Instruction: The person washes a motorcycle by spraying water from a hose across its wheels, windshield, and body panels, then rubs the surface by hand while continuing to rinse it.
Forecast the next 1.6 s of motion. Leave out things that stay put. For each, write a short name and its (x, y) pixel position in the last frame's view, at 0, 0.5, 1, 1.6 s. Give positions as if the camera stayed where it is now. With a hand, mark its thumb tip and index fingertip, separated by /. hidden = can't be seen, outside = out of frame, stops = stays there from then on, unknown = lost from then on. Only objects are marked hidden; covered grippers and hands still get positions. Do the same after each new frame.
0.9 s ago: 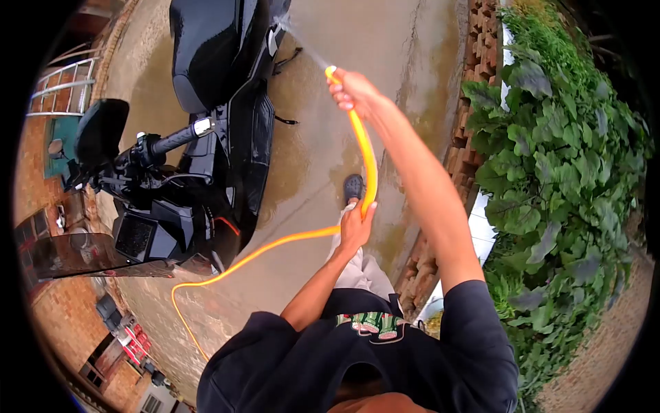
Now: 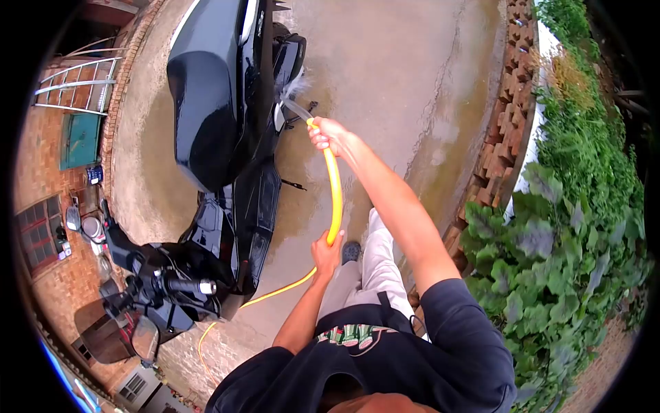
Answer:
yellow garden hose: (336, 196) (338, 124) (345, 118) (339, 109)
left hand: (345, 228)/(336, 238) (347, 159)/(340, 170) (359, 147)/(354, 158) (362, 138)/(358, 142)
right hand: (314, 120)/(313, 124) (310, 62)/(310, 66) (307, 68)/(308, 73) (308, 68)/(309, 74)

